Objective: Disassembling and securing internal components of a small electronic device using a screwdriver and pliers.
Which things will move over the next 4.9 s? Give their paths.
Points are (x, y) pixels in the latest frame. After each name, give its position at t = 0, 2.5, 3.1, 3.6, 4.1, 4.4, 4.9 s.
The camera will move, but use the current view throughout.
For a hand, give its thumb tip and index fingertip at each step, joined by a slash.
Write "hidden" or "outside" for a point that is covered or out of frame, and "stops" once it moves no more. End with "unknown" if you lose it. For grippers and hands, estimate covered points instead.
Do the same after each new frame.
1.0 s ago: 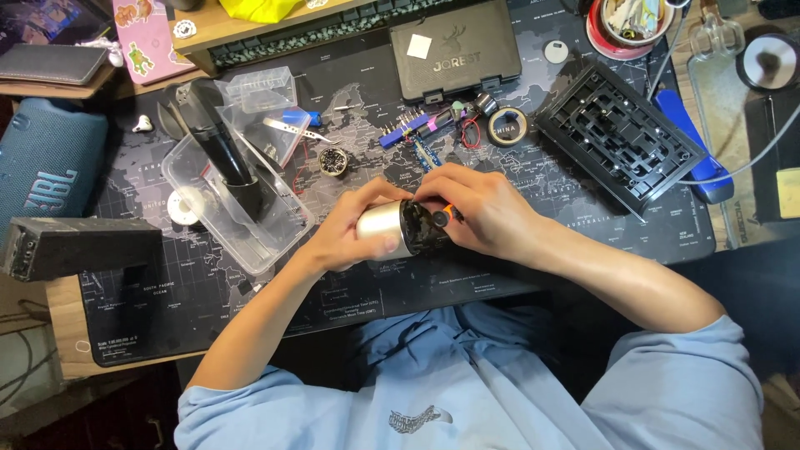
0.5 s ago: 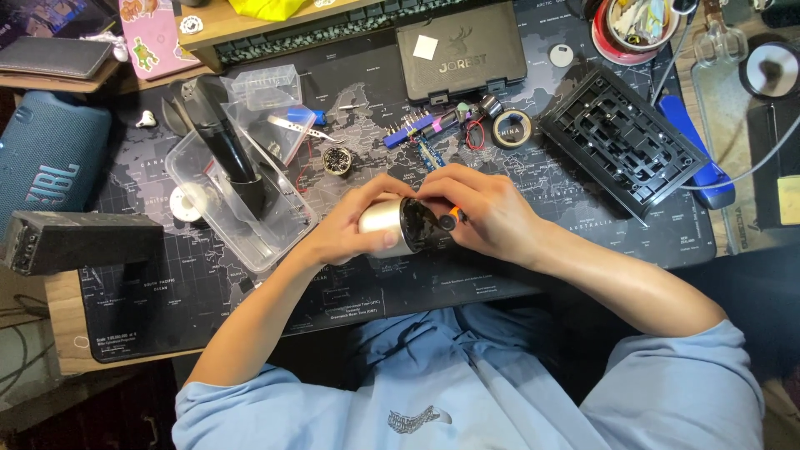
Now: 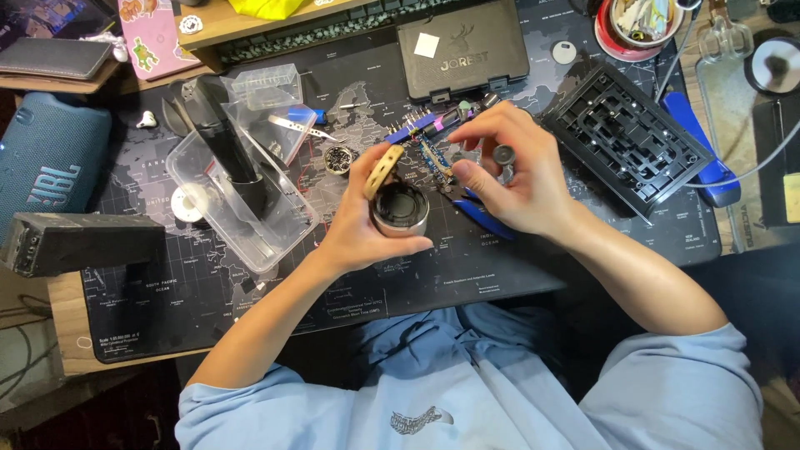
silver cylindrical speaker body: (400, 210) (392, 190) (392, 194) (390, 202) (397, 203) (417, 189) (414, 186)
round gold speaker base with circuit board: (384, 170) (368, 158) (368, 165) (373, 160) (368, 167) (374, 171) (362, 193)
black and orange screwdriver: (504, 161) (482, 193) stops
left hand: (431, 248)/(388, 144) (422, 227)/(374, 137) (421, 235)/(378, 144) (407, 243)/(357, 135) (378, 204)/(348, 136) (394, 215)/(371, 161) (388, 210)/(379, 202)

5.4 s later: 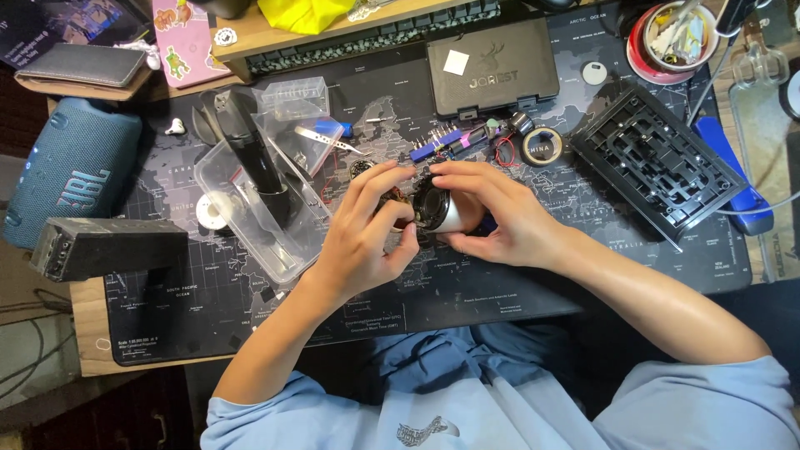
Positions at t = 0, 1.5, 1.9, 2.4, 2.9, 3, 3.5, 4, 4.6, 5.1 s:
silver cylindrical speaker body: (446, 206) (446, 210) (445, 210) (448, 207) (448, 210) (447, 211) (445, 212) (440, 214) (435, 223) (440, 224)
round gold speaker base with circuit board: (394, 207) (399, 209) (399, 209) (397, 203) (399, 206) (398, 206) (395, 213) (391, 221) stops
left hand: (409, 222)/(408, 220) (419, 231)/(415, 224) (412, 229)/(405, 219) (421, 228)/(410, 222) (422, 228)/(414, 224) (423, 228)/(416, 225) (412, 228)/(413, 216) (404, 215)/(406, 184) (399, 208)/(403, 202) (399, 228)/(404, 183)
right hand: (444, 227)/(434, 182) (440, 232)/(432, 186) (436, 232)/(433, 183) (438, 229)/(432, 182) (437, 228)/(432, 186) (436, 228)/(431, 187) (431, 235)/(431, 193) (436, 229)/(428, 201) (431, 229)/(419, 217) (432, 231)/(428, 208)

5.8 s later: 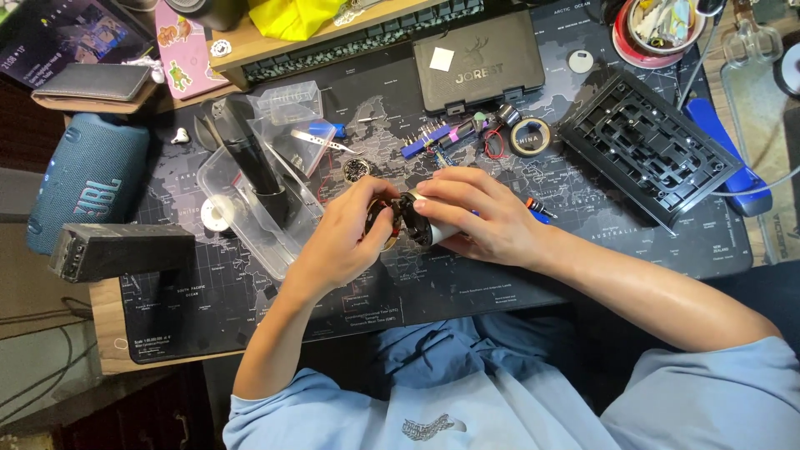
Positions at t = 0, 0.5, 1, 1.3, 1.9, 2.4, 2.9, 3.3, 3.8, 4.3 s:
left hand: (387, 212)/(396, 195) (387, 202)/(392, 201) (391, 200)/(394, 199) (392, 202)/(395, 198) (379, 207)/(384, 190) (375, 201)/(386, 202) (384, 193)/(394, 194) (382, 192)/(395, 194) (391, 192)/(398, 192) (384, 199)/(394, 197)

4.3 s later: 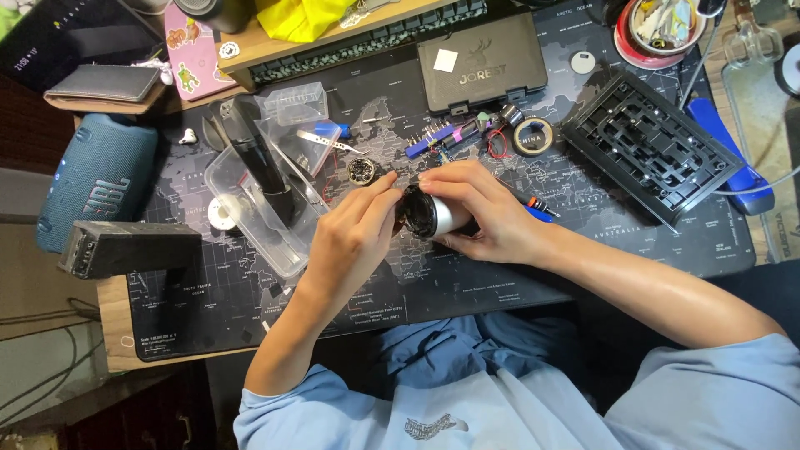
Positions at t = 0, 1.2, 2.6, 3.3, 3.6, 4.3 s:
round gold speaker base with circuit board: hidden hidden (387, 221) (390, 213) (398, 207) (404, 211)
left hand: (388, 196)/(399, 194) (393, 193)/(404, 196) (391, 200)/(402, 191) (396, 178)/(410, 183) (411, 190)/(413, 180) (412, 187)/(415, 176)

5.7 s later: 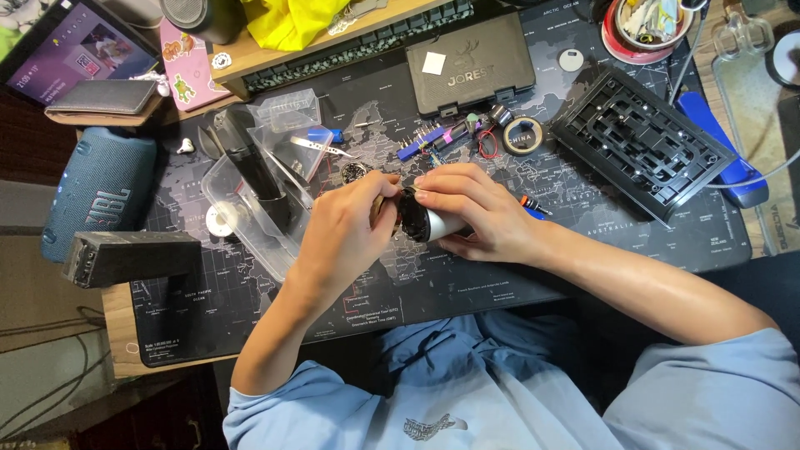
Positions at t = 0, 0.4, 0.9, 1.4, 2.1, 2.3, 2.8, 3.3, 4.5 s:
round gold speaker base with circuit board: (381, 212) (388, 220) (383, 214) (391, 213) (391, 215) (389, 226) (388, 237) (393, 236) (383, 231)
left hand: (387, 199)/(390, 193) (388, 201)/(393, 197) (391, 216)/(402, 194) (398, 222)/(394, 167) (396, 218)/(397, 181) (399, 239)/(399, 191) (410, 273)/(391, 202) (415, 267)/(399, 208) (415, 264)/(396, 197)
right hand: (426, 229)/(415, 197) (424, 233)/(416, 197) (424, 228)/(419, 187) (420, 227)/(415, 187) (422, 233)/(414, 185) (423, 243)/(415, 191) (429, 253)/(419, 186) (427, 256)/(416, 188) (430, 264)/(421, 195)

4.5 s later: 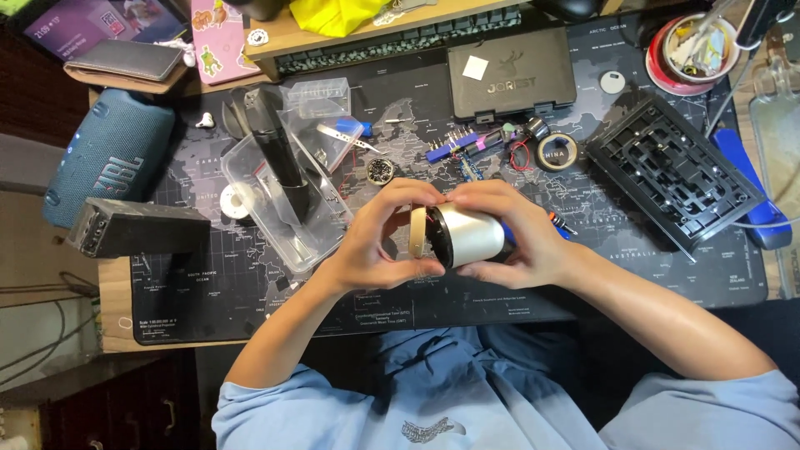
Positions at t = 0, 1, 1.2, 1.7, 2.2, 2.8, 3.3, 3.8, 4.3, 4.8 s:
silver cylindrical speaker body: (466, 235) (458, 246) (458, 249) (459, 254) (455, 248) (462, 244) (470, 246) (467, 237) (473, 226) (480, 215)
round gold speaker base with circuit board: (418, 234) (404, 253) (403, 255) (400, 254) (410, 248) (420, 241) (423, 252) (420, 250) (413, 233) (409, 218)
left hand: (446, 270)/(435, 200) (423, 247)/(427, 234) (424, 248)/(429, 239) (427, 250)/(431, 243) (422, 251)/(445, 227) (427, 260)/(449, 218) (432, 270)/(447, 235) (424, 265)/(434, 234) (400, 238)/(426, 201) (366, 206)/(424, 182)
right hand: (459, 271)/(460, 200) (451, 271)/(449, 235) (451, 273)/(452, 239) (449, 273)/(452, 244) (443, 272)/(446, 234) (446, 270)/(454, 222) (456, 279)/(460, 215) (463, 266)/(459, 205) (477, 231)/(457, 187) (497, 213)/(464, 182)

